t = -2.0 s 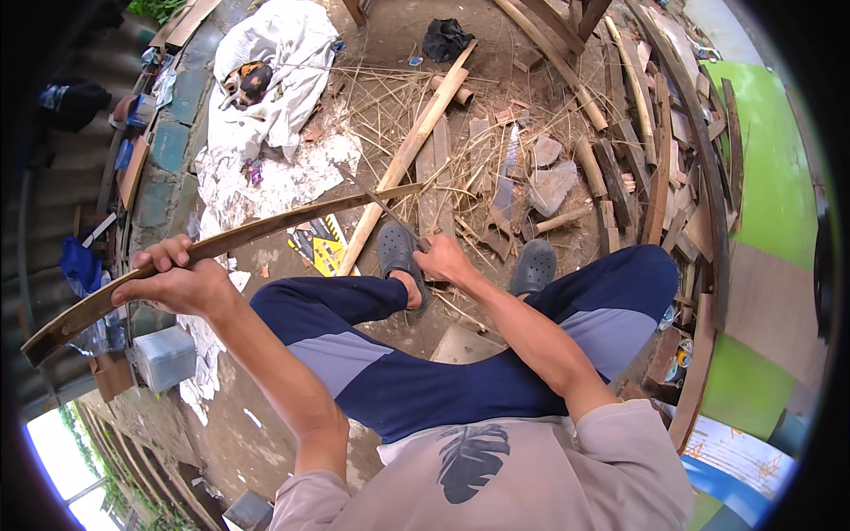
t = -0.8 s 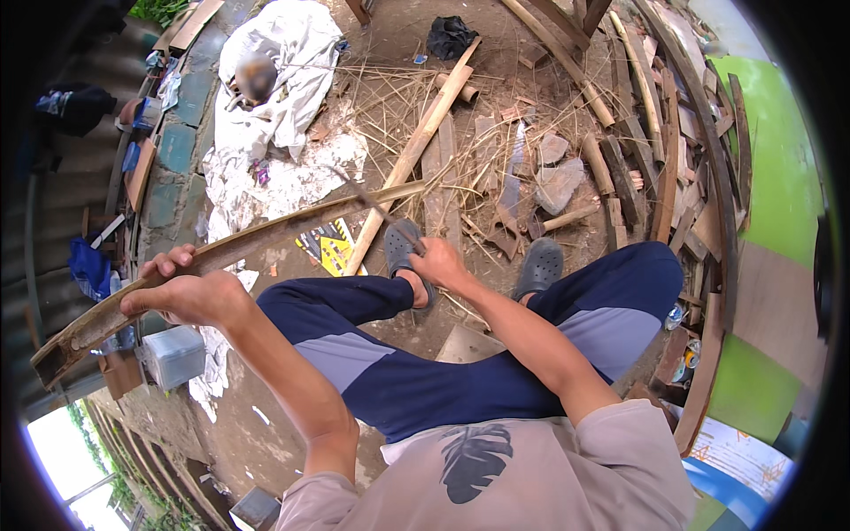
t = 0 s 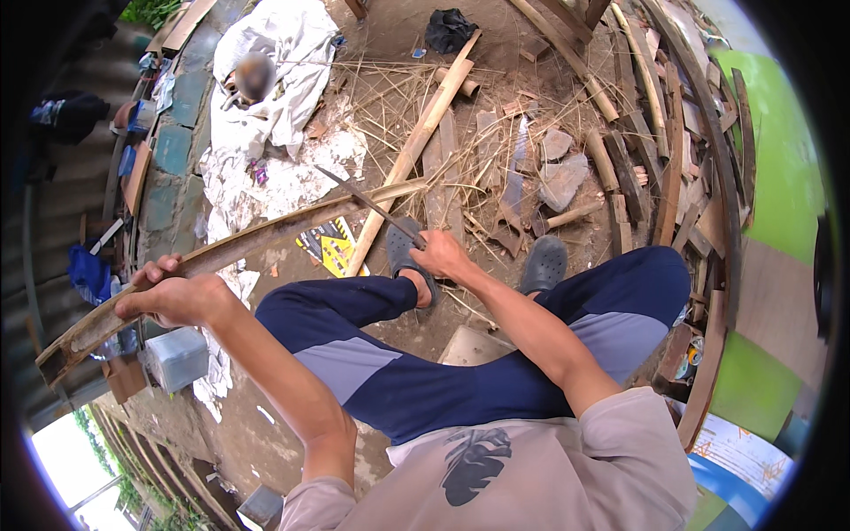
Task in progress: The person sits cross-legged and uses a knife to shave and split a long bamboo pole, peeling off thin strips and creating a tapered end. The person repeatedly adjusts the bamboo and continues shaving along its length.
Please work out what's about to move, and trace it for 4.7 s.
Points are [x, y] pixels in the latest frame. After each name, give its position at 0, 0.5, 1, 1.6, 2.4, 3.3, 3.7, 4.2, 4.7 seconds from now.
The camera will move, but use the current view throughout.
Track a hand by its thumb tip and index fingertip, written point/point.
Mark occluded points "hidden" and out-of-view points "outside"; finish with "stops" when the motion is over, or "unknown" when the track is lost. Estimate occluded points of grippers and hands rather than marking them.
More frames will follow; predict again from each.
split bamboo strip: [252, 239] [250, 242] [244, 237] [246, 236] [233, 247] [243, 257] [238, 261] [242, 279] [226, 319]
long knife with wooden handle: [376, 208] [371, 213] [430, 203] [437, 203] [456, 205] [383, 229] [398, 216] [328, 260] [338, 255]
left hand: [116, 319]/[146, 276] [118, 311]/[146, 278] [117, 305]/[145, 272] [115, 305]/[141, 271] [126, 323]/[137, 252] [143, 312]/[177, 259] [132, 324]/[163, 268] [144, 346]/[178, 283] [159, 390]/[163, 316]
right hand: [421, 249]/[430, 248] [415, 251]/[425, 251] [447, 246]/[453, 246] [460, 237]/[467, 236] [478, 232]/[486, 242] [423, 281]/[438, 277] [434, 273]/[447, 270] [393, 317]/[408, 313] [394, 323]/[411, 317]

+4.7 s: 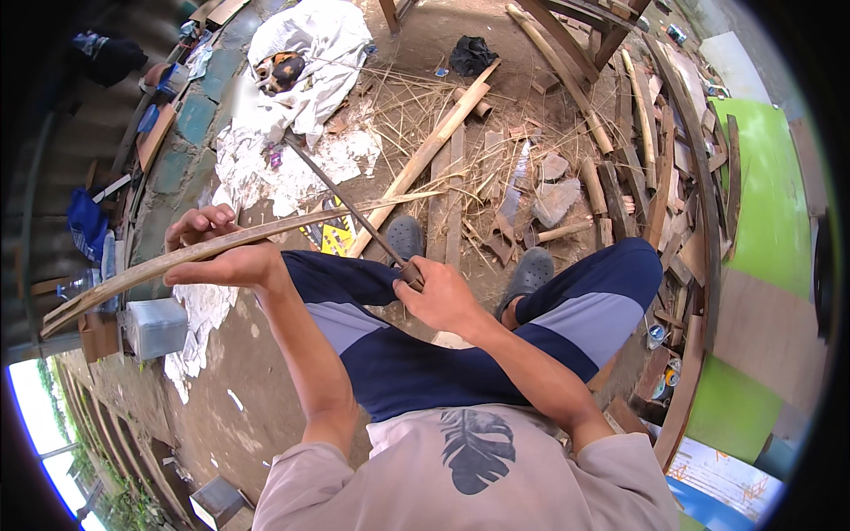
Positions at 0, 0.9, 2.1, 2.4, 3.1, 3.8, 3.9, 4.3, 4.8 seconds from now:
split bamboo strip: [252, 234] [239, 270] [248, 231] [252, 217] [262, 196] [268, 171] [263, 163] [271, 163] [265, 179]
long knife with wooden handle: [357, 215] [324, 241] [391, 215] [317, 234] [390, 214] [447, 199] [436, 201] [455, 205] [466, 214]
left hand: [163, 284]/[189, 219] [169, 307]/[216, 282] [141, 261]/[175, 247] [135, 249]/[166, 235] [130, 217]/[140, 204] [128, 164]/[137, 165] [129, 153]/[137, 157] [130, 146]/[138, 152] [132, 187]/[145, 181]
right hand: [398, 284]/[412, 284] [391, 317]/[406, 308] [419, 269]/[439, 272] [384, 302]/[399, 286] [419, 257]/[429, 256] [468, 234]/[474, 234] [455, 233]/[463, 234] [469, 240]/[473, 248] [466, 230]/[472, 240]

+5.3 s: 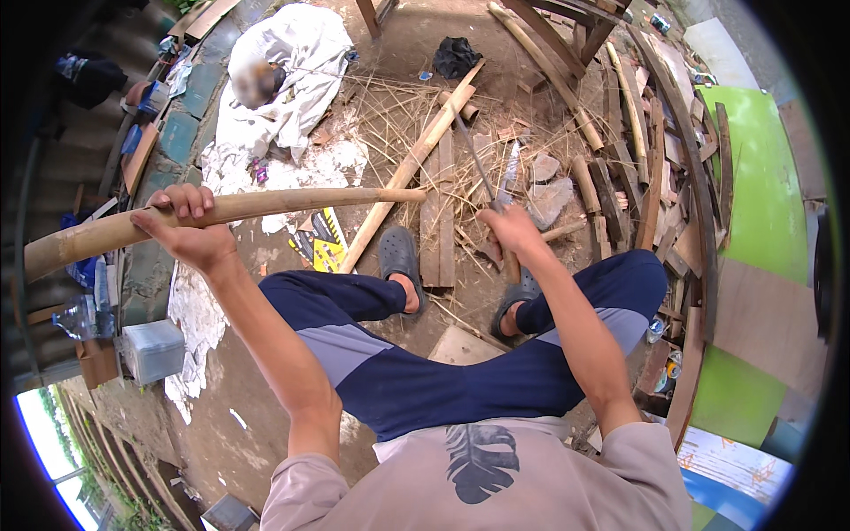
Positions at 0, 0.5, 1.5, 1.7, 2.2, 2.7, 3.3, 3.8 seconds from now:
split bamboo strip: [242, 206] [261, 243] [259, 232] [261, 232] [258, 237] [282, 226] [253, 252] [269, 237]
long knife with wooden handle: [478, 162] [391, 225] [358, 233] [421, 223] [454, 238] [458, 177] [430, 218] [373, 232]
left hand: [129, 219]/[168, 202] [142, 271]/[182, 277] [141, 240]/[165, 261] [141, 242]/[166, 262] [140, 253]/[163, 271] [140, 313]/[172, 279] [148, 336]/[180, 280] [137, 316]/[173, 271]
right hand: [480, 215]/[487, 232] [420, 271]/[430, 270] [405, 278]/[415, 277] [436, 264]/[443, 267] [448, 255]/[455, 268] [462, 224]/[468, 235] [443, 258]/[455, 264] [411, 275]/[422, 274]

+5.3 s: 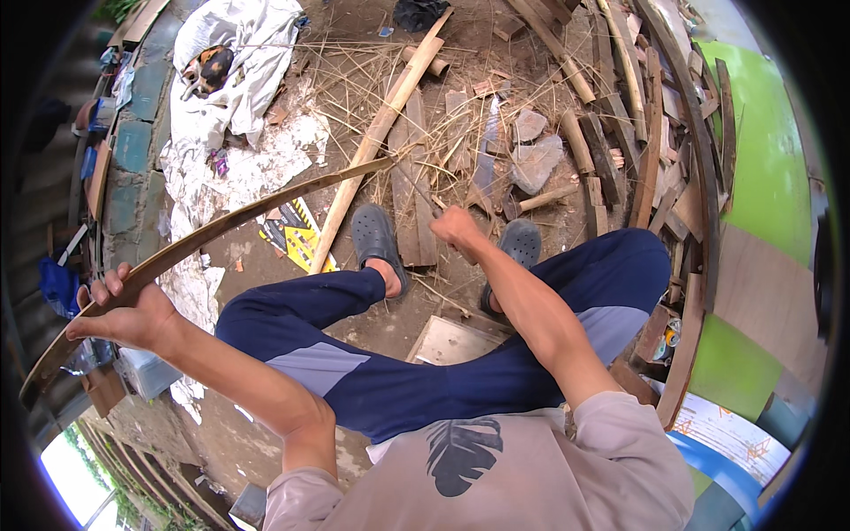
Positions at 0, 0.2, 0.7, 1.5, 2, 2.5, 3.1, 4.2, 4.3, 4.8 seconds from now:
split bamboo strip: [216, 227] [218, 224] [214, 223] [231, 233] [251, 221] [199, 270] [209, 278] [223, 266] [222, 269] [225, 259]
long knife with wooden handle: [418, 190] [386, 192] [422, 189] [507, 137] [498, 156] [415, 171] [373, 202] [391, 196] [378, 205] [376, 201]
left hand: [68, 345]/[89, 295] [67, 338]/[88, 290] [68, 327]/[90, 284] [111, 325]/[121, 290] [126, 321]/[130, 279] [102, 343]/[116, 296] [94, 345]/[131, 332] [92, 343]/[130, 334] [92, 346]/[130, 337] [91, 342]/[128, 330]
right hand: [436, 224]/[444, 233] [414, 224]/[424, 222] [436, 217]/[444, 221] [499, 173]/[518, 192] [492, 196]/[506, 212] [446, 230]/[461, 223] [408, 253]/[417, 248] [412, 250]/[422, 251] [409, 253]/[420, 253] [410, 246]/[418, 241]

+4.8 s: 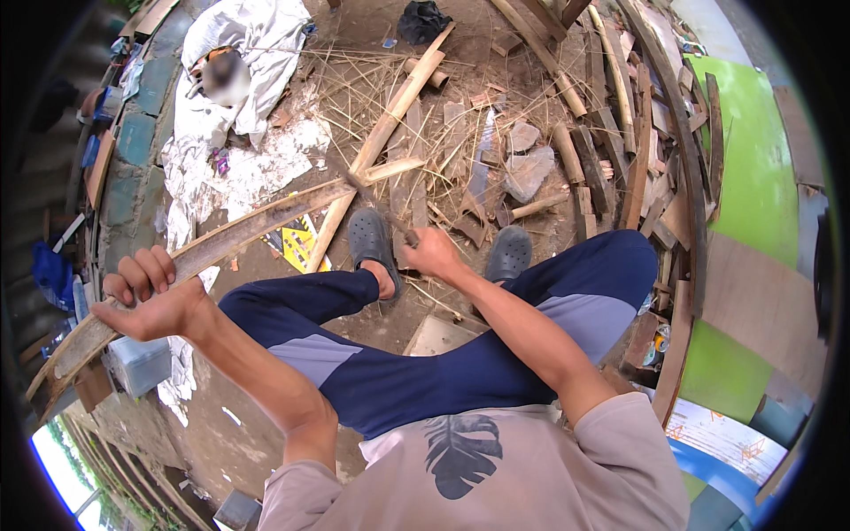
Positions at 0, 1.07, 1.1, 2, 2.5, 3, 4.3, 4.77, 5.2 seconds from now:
split bamboo strip: [234, 235] [470, 107] [465, 93] [185, 119] [244, 235] [304, 253] [299, 288] [299, 279] [304, 276]
long knife with wooden handle: [375, 202] [644, 24] outside [542, 77] [436, 128] [302, 254] [357, 217] [307, 260] [356, 212]
left hand: [89, 302]/[129, 296] [333, 95]/[320, 79] [396, 69]/[384, 51] [77, 146]/[129, 98] [123, 313]/[165, 277] [216, 338]/[247, 324] [226, 397]/[254, 381] [225, 399]/[252, 382] [220, 397]/[246, 380]
right hand: [406, 246]/[414, 243] [524, 66]/[548, 77] [501, 57]/[530, 67] [492, 147]/[503, 152] [435, 200]/[452, 199] [382, 311]/[398, 307] [414, 283]/[427, 273] [398, 293]/[407, 288] [407, 267]/[417, 265]

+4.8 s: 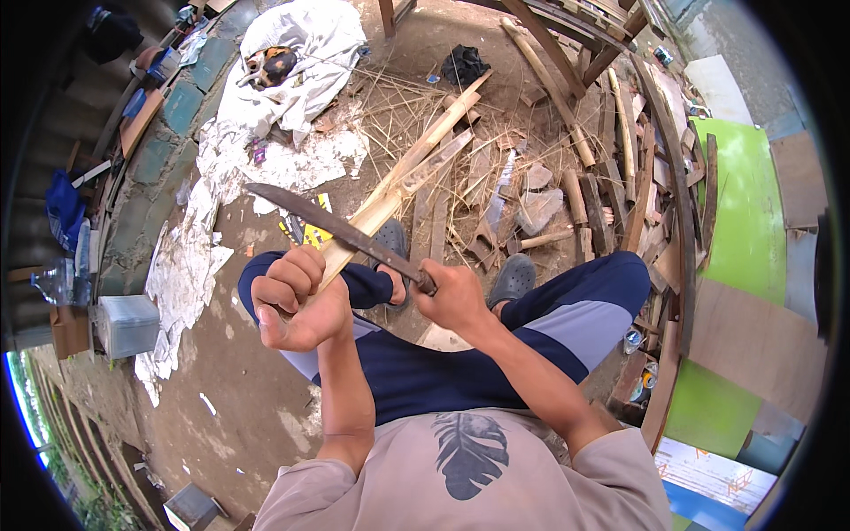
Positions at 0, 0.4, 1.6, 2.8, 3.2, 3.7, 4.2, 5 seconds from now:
split bamboo strip: [375, 212] [377, 213] [367, 203] [360, 194] [340, 195] [347, 178] [367, 179] [366, 193]
long knife with wooden handle: [348, 235] [399, 203] [398, 199] [420, 190] [501, 185] [459, 163] [350, 225] [409, 186]
left hand: [266, 308]/[292, 306] [260, 306]/[286, 303] [225, 287]/[256, 295] [212, 263]/[237, 283] [178, 311]/[218, 274] [221, 211]/[224, 211] [193, 248]/[245, 254] [227, 268]/[259, 292]
right hand: [424, 279]/[433, 277] [435, 259]/[443, 260] [440, 250]/[449, 249] [459, 233]/[464, 232] [487, 209]/[494, 223] [464, 220]/[480, 231] [410, 286]/[430, 282] [448, 242]/[458, 243]

